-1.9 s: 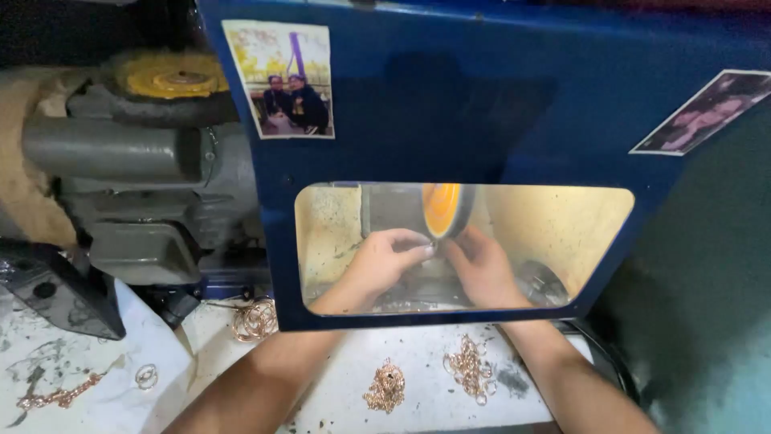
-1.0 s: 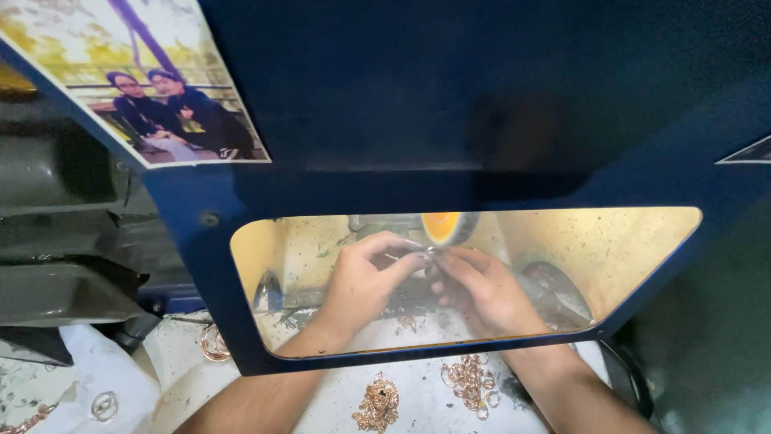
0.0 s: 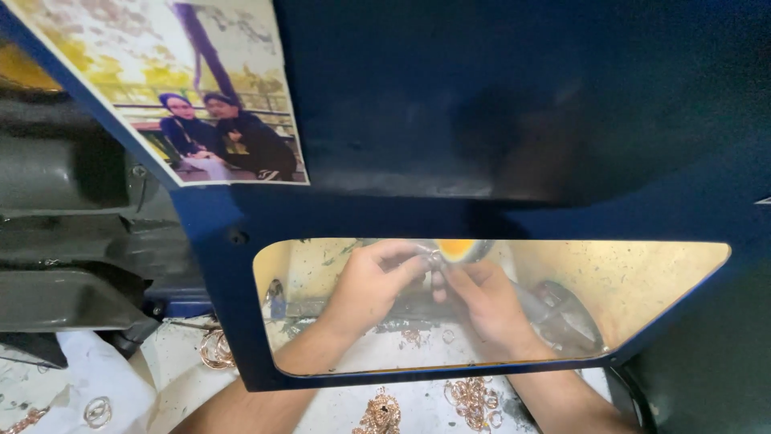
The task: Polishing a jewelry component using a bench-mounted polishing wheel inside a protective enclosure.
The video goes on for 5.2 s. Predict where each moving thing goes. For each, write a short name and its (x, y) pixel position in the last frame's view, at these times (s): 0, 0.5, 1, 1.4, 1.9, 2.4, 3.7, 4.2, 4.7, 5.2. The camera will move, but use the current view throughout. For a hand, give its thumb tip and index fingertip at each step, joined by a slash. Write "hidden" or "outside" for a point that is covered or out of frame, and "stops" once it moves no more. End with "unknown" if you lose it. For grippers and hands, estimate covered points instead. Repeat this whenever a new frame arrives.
small metal ring-shaped jewelry piece: (434, 257) (436, 271) (438, 259) (434, 269) (435, 253) (441, 262) (441, 262) (436, 256) (453, 289) (439, 289)
left hand: (430, 257)/(432, 246) (436, 275)/(439, 255) (436, 254)/(437, 250) (431, 270)/(441, 256) (437, 256)/(431, 247) (439, 259)/(437, 250) (440, 262)/(441, 258) (435, 252)/(439, 258) (454, 301)/(450, 296) (441, 300)/(438, 304)
right hand: (446, 263)/(431, 281) (445, 272)/(435, 281) (438, 265)/(428, 267) (442, 274)/(434, 265) (441, 257)/(425, 253) (444, 261)/(434, 259) (445, 264)/(437, 255) (440, 256)/(434, 253) (453, 294)/(454, 288) (446, 297)/(448, 286)

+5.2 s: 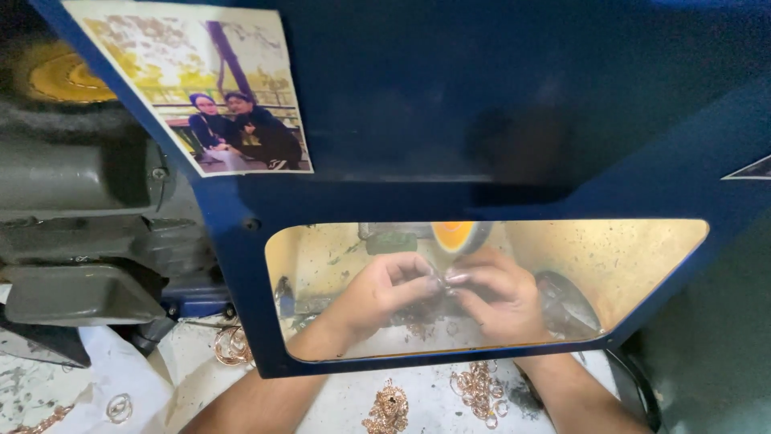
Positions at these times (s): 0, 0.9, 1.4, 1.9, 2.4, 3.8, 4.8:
small metal ring-shaped jewelry piece: (441, 281) (438, 259) (440, 253) (442, 257) (440, 248) (445, 254) (442, 264)
left hand: (442, 290)/(440, 294) (434, 261)/(432, 262) (442, 250)/(441, 259) (437, 261)/(436, 259) (437, 252)/(437, 258) (442, 251)/(444, 246) (440, 271)/(436, 260)
right hand: (448, 289)/(449, 277) (442, 270)/(439, 255) (440, 252)/(430, 254) (448, 266)/(446, 257) (445, 258)/(438, 256) (453, 255)/(448, 262) (450, 267)/(444, 262)

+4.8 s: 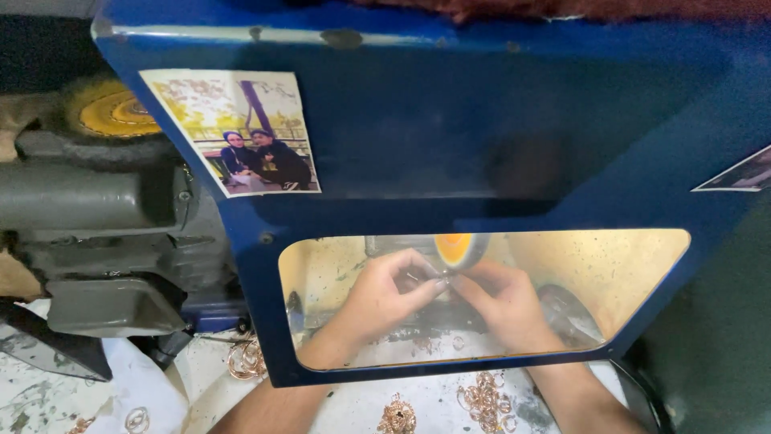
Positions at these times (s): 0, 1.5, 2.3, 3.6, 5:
small metal ring-shaped jewelry piece: (446, 277) (444, 265) (460, 290) (456, 277) (457, 278)
left hand: (443, 284)/(439, 274) (447, 269)/(446, 277) (457, 299)/(449, 301) (450, 280)/(454, 271) (445, 285)/(453, 282)
right hand: (454, 281)/(449, 276) (449, 270)/(447, 274) (462, 298)/(465, 294) (457, 275)/(461, 262) (459, 283)/(461, 270)

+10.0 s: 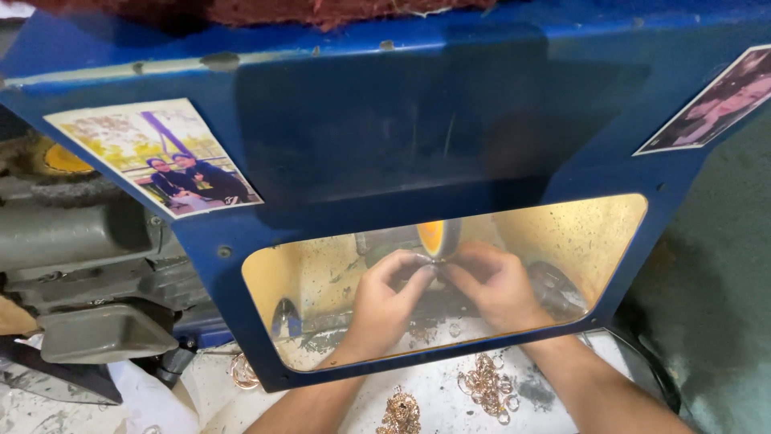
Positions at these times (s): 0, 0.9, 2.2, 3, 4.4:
small metal ring-shaped jewelry piece: (436, 263) (444, 295) (455, 306) (428, 256) (429, 262)
left hand: (435, 268)/(435, 262) (433, 297)/(432, 278) (442, 302)/(443, 287) (425, 254)/(430, 251) (426, 269)/(424, 264)
right hand: (441, 267)/(444, 262) (463, 308)/(453, 304) (455, 319)/(461, 299) (433, 257)/(426, 259) (437, 269)/(437, 258)

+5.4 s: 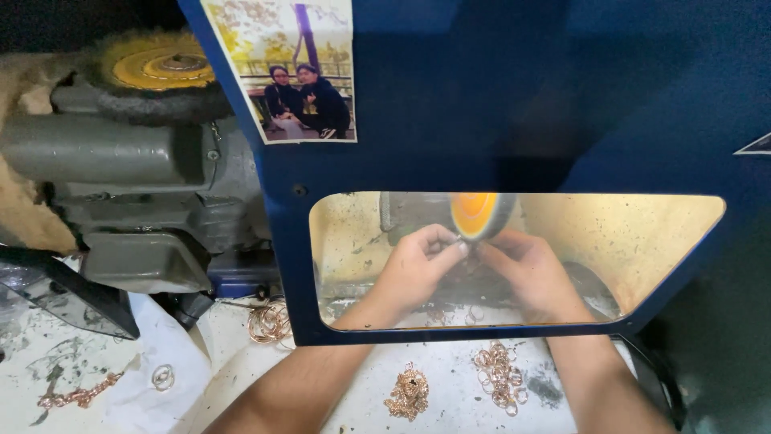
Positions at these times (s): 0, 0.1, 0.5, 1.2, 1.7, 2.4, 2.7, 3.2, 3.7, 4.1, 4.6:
small metal ring-shaped jewelry piece: (465, 242) (461, 237) (464, 254) (458, 241) (466, 247) (468, 247) (461, 244) (469, 254) (466, 267) (464, 255) (459, 240)
left hand: (467, 245)/(466, 245) (463, 243)/(461, 244) (461, 261)/(462, 246) (460, 251)/(458, 240) (463, 249)/(467, 245) (466, 249)/(469, 252) (460, 245)/(465, 251) (470, 255)/(470, 259) (467, 277)/(466, 274) (461, 255)/(461, 247) (459, 239)/(463, 237)
right hand: (464, 246)/(462, 246) (464, 240)/(458, 240) (468, 257)/(471, 246) (467, 249)/(461, 243) (472, 246)/(468, 244) (464, 250)/(466, 249) (466, 247)/(476, 248) (470, 254)/(486, 254) (472, 274)/(472, 267) (463, 264)/(462, 260) (465, 241)/(456, 247)

